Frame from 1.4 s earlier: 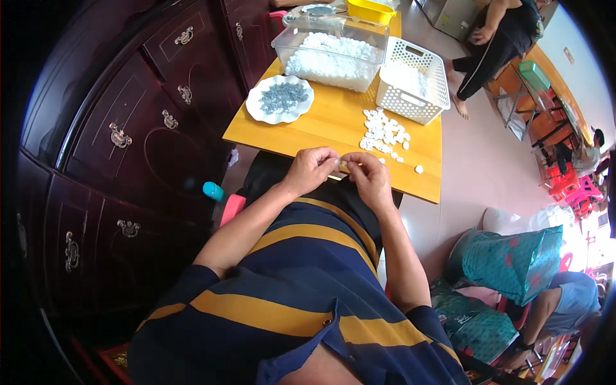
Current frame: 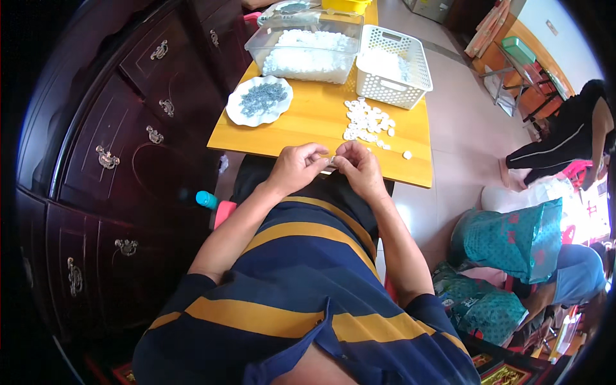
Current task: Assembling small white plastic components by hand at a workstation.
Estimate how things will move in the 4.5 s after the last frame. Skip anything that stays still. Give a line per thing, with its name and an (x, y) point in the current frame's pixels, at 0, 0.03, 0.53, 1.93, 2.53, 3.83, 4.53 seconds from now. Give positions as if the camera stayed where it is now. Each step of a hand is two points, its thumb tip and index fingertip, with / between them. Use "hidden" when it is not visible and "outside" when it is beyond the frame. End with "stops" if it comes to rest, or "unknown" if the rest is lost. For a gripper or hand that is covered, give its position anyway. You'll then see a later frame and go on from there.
small white plastic housing: (333, 160) (336, 158) (392, 152) (373, 154) (366, 160) (378, 151) (367, 152)
small white plastic cap: hidden hidden (366, 150) (357, 146) (356, 150) hidden (347, 154)
left hand: (325, 161)/(324, 155) (325, 159)/(324, 153) (362, 153)/(361, 146) (356, 151)/(361, 145) (356, 154)/(360, 147) (368, 168)/(369, 164) (348, 159)/(354, 152)
right hand: (337, 158)/(340, 155) (340, 156)/(343, 153) (394, 150)/(396, 144) (377, 154)/(376, 150) (370, 159)/(368, 155) (380, 153)/(375, 150) (370, 153)/(369, 149)

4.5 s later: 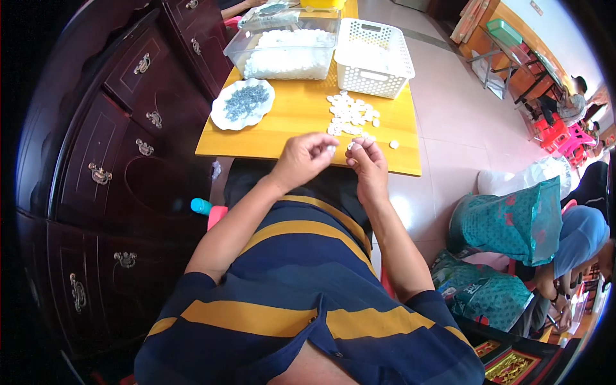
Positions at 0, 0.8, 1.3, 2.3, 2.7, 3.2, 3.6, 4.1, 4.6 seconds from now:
small white plastic housing: (351, 145) (336, 156) (333, 156) (329, 151) (330, 152) (330, 154) (333, 153) (389, 148) (400, 151)
left hand: (333, 154)/(338, 147) (326, 152)/(332, 144) (325, 154)/(333, 146) (329, 157)/(334, 140) (330, 157)/(336, 142) (332, 155)/(334, 145) (335, 155)/(338, 146) (328, 147)/(330, 131) (358, 143)/(356, 127)
right hand: (354, 146)/(353, 142) (339, 155)/(338, 151) (337, 154)/(336, 151) (337, 152)/(336, 146) (340, 147)/(338, 143) (339, 149)/(341, 144) (340, 150)/(343, 144) (395, 146)/(393, 143) (412, 146)/(412, 142)

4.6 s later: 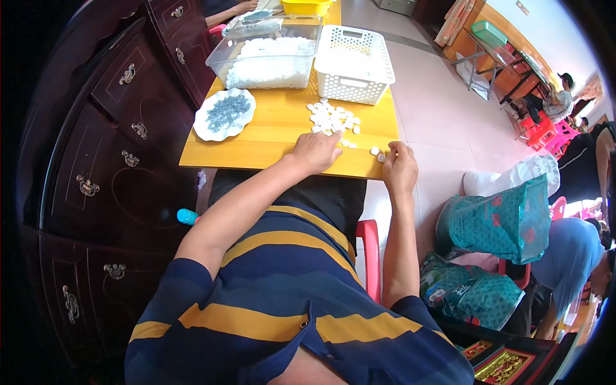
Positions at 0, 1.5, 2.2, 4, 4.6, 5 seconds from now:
small white plastic housing: hidden hidden hidden (318, 155) (317, 156) (332, 151)
left hand: (339, 151)/(337, 135) (327, 176)/(329, 172) (324, 150)/(327, 150) (311, 152)/(313, 151) (310, 155)/(312, 154) (310, 144)/(311, 135)
right hand: (394, 152)/(394, 148) (354, 158)/(354, 155) (329, 151)/(316, 149) (320, 155)/(319, 154) (319, 157)/(319, 157) (334, 150)/(334, 149)

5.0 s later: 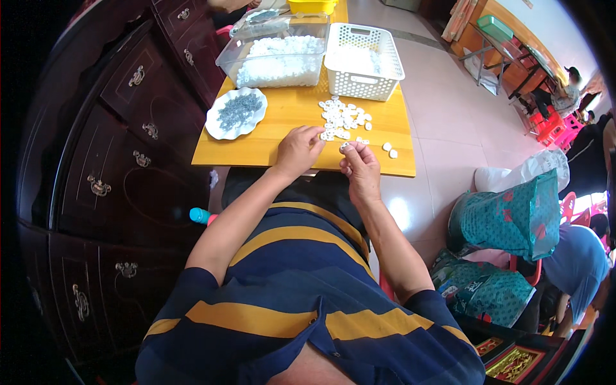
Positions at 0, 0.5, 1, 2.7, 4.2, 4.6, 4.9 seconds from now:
small white plastic housing: (345, 147) (348, 146) (340, 149) (327, 153) stops
small white plastic cap: (322, 137) (313, 144) (306, 144) (317, 149) stops
left hand: (322, 141)/(323, 132) (312, 149)/(314, 140) (305, 138)/(306, 140) (313, 150)/(316, 142) stops
right hand: (346, 146)/(346, 145) (350, 147)/(349, 145) (343, 147)/(342, 148) (330, 153)/(330, 152) stops

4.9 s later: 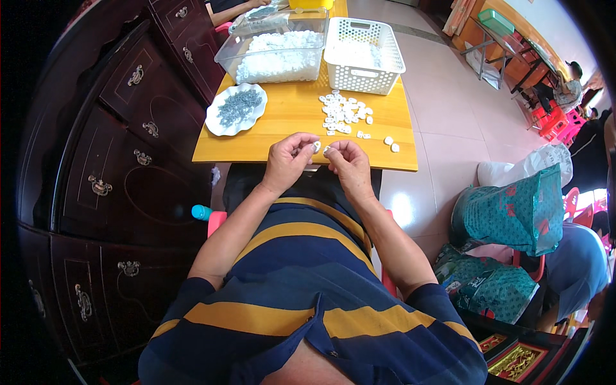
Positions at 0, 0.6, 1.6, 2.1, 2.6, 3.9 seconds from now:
small white plastic housing: (326, 149) (322, 153) (337, 149) (329, 149) hidden (358, 114)
small white plastic cap: (317, 146) (319, 145) (302, 143) stops
left hand: (313, 146)/(317, 140) (313, 144)/(319, 135) (283, 128)/(284, 125) (246, 114)/(245, 109) (248, 113)/(249, 111) (330, 107)/(328, 107)
right hand: (328, 149)/(330, 148) (325, 152)/(326, 151) (339, 148)/(341, 147) (332, 148)/(332, 147) (337, 102)/(338, 100) (357, 114)/(357, 112)

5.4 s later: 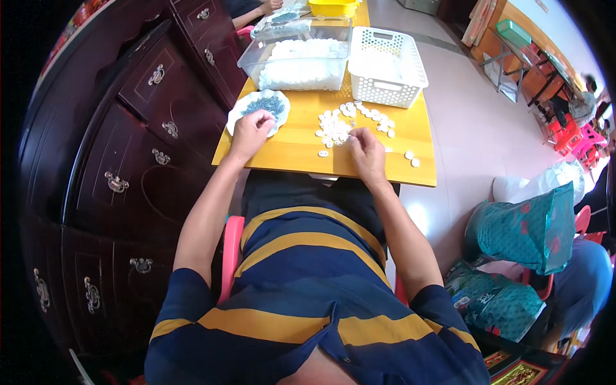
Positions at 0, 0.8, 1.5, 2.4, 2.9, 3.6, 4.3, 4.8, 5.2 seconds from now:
small white plastic housing: (350, 136) (362, 148) (383, 143) (348, 152) (346, 152) (344, 153) (355, 150) (344, 155) (359, 147)
left hand: (272, 121)/(272, 121) (336, 155)/(336, 155) (355, 167)/(352, 165) (343, 144)/(347, 146) (342, 147)/(345, 148) (340, 150)/(342, 149) (324, 154)/(323, 149) (317, 149)/(318, 145) (327, 152)/(330, 148)
right hand: (350, 139)/(352, 138) (366, 148)/(366, 147) (386, 141)/(386, 141) (351, 152)/(351, 151) (349, 153)/(349, 152) (348, 155)/(347, 154) (358, 147)/(357, 148) (348, 153)/(348, 152) (363, 146)/(363, 145)

